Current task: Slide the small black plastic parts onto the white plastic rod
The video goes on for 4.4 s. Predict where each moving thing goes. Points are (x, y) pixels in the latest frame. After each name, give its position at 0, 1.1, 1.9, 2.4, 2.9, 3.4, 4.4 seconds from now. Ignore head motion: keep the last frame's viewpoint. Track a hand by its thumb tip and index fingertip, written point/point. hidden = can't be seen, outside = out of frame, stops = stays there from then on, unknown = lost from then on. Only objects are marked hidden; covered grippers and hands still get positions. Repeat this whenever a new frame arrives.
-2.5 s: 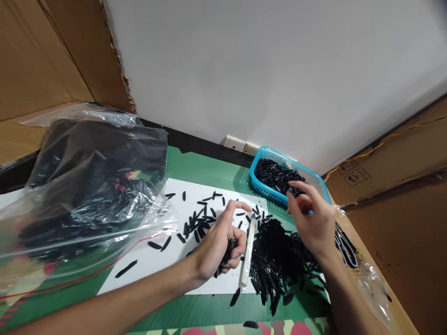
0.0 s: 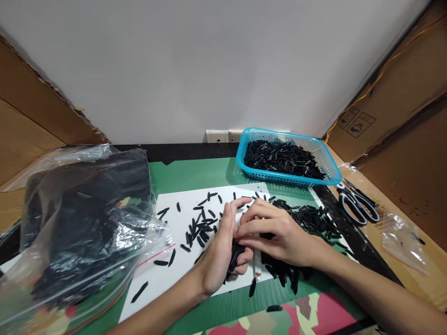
handful of small black plastic parts: (234, 258) (233, 252) (237, 252) (241, 243) hidden hidden hidden
left hand: (229, 201)/(251, 206) (247, 209)/(245, 228) (246, 208)/(249, 226) (253, 210)/(249, 228) (257, 213)/(250, 230) (258, 212)/(253, 229) (253, 211)/(250, 229)
right hand: (241, 243)/(235, 241) (257, 211)/(259, 215) (256, 218)/(256, 219) (260, 219)/(257, 225) (261, 223)/(256, 229) (260, 220)/(260, 228) (262, 222)/(254, 227)

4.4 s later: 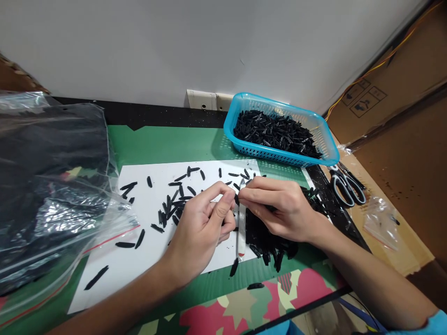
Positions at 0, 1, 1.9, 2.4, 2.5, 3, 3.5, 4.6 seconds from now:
small black plastic part: (237, 199) (241, 198) (244, 206) (238, 194) (237, 192) (240, 186) (239, 191) (238, 198)
left hand: (237, 192)/(232, 211) (241, 192)/(237, 209) (244, 201)/(236, 224) (236, 187)/(235, 205) (236, 186)/(234, 204) (239, 191)/(236, 203) (240, 193)/(238, 204) (247, 206)/(237, 220)
right hand: (246, 205)/(236, 210) (255, 191)/(250, 198) (249, 206)/(244, 219) (247, 200)/(246, 203) (245, 197)/(243, 199) (255, 192)/(244, 194) (250, 196)/(239, 198) (237, 219)/(243, 211)

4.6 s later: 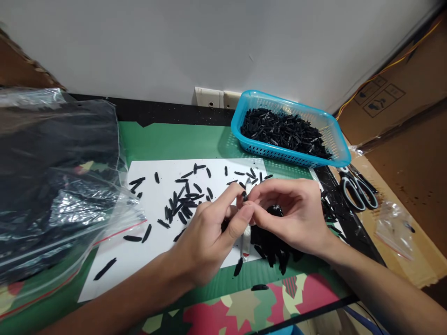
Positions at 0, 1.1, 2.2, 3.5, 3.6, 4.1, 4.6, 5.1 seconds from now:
handful of small black plastic parts: (226, 223) hidden hidden (239, 207) (238, 209) hidden hidden hidden
small black plastic part: (244, 196) (249, 204) (254, 204) (241, 204) (241, 204) (242, 217) (244, 205) (243, 202)
left hand: (254, 205)/(243, 219) (248, 210)/(240, 217) (250, 213)/(241, 218) (253, 215)/(238, 213) (253, 219)/(238, 213) (253, 233)/(240, 228) (238, 212)/(243, 213) (238, 198)/(242, 218)
right hand: (243, 218)/(250, 209) (254, 206)/(250, 214) (260, 204)/(258, 214) (252, 214)/(244, 212) (247, 219)/(243, 211) (248, 218)/(244, 220) (251, 211)/(252, 212) (246, 208)/(248, 207)

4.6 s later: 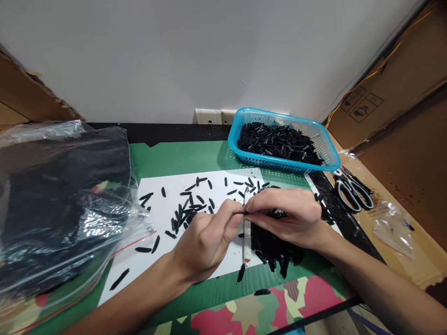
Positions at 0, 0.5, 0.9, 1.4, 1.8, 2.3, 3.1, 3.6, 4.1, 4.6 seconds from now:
handful of small black plastic parts: hidden hidden hidden hidden hidden hidden (217, 242) (218, 243) (216, 240) (211, 253)
left hand: (238, 219)/(242, 220) (236, 207)/(241, 224) (237, 205)/(233, 225) (239, 207)/(235, 228) (240, 207)/(232, 231) (234, 203)/(230, 225) (207, 189)/(228, 199) (233, 194)/(234, 202) (234, 197)/(235, 205) (242, 204)/(237, 225)
right hand: (249, 217)/(249, 218) (244, 214)/(245, 214) (247, 211)/(244, 213) (247, 212)/(242, 215) (245, 213)/(241, 217) (242, 212)/(237, 209) (215, 259)/(212, 259) (229, 242)/(219, 247) (244, 232)/(229, 243) (254, 211)/(249, 215)

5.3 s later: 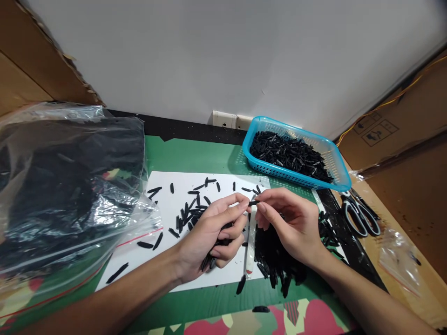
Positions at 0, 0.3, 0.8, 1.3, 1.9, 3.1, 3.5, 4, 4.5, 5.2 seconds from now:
handful of small black plastic parts: (217, 248) (216, 249) (215, 252) (217, 252) (226, 261) (233, 255) (233, 256) (225, 249) (227, 248) (225, 245)
left hand: (250, 201)/(246, 214) (251, 201)/(245, 209) (251, 202)/(243, 212) (245, 196)/(245, 222) (241, 194)/(252, 231) (237, 196)/(262, 216) (246, 198)/(259, 217) (252, 203)/(243, 227) (247, 198)/(253, 220) (244, 197)/(251, 208)
right hand: (261, 207)/(257, 202) (262, 203)/(257, 200) (264, 206)/(255, 207) (297, 179)/(294, 177) (235, 247)/(233, 252) (256, 226)/(251, 229) (250, 229)/(241, 240) (265, 216)/(259, 220) (310, 167)/(306, 161) (239, 248)/(234, 250)

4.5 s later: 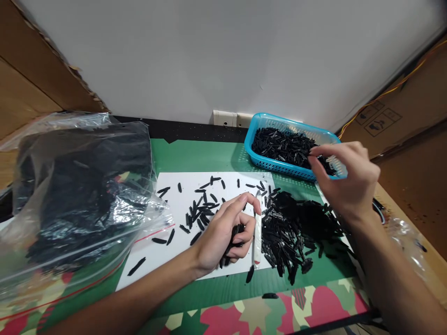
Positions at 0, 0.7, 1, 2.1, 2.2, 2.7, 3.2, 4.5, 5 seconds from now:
left hand: (251, 193)/(257, 214) (247, 192)/(255, 202) (254, 198)/(253, 220) (250, 190)/(262, 193) (251, 189)/(265, 195) (256, 199)/(254, 224) (257, 197)/(253, 218) (252, 194)/(247, 218) (249, 194)/(251, 216)
right hand: (311, 160)/(306, 155) (245, 239)/(241, 242) (263, 207)/(263, 207) (245, 233)/(244, 231) (245, 233)/(246, 233) (264, 207)/(265, 208) (258, 214)/(258, 209) (270, 192)/(264, 189) (292, 173)/(285, 169)

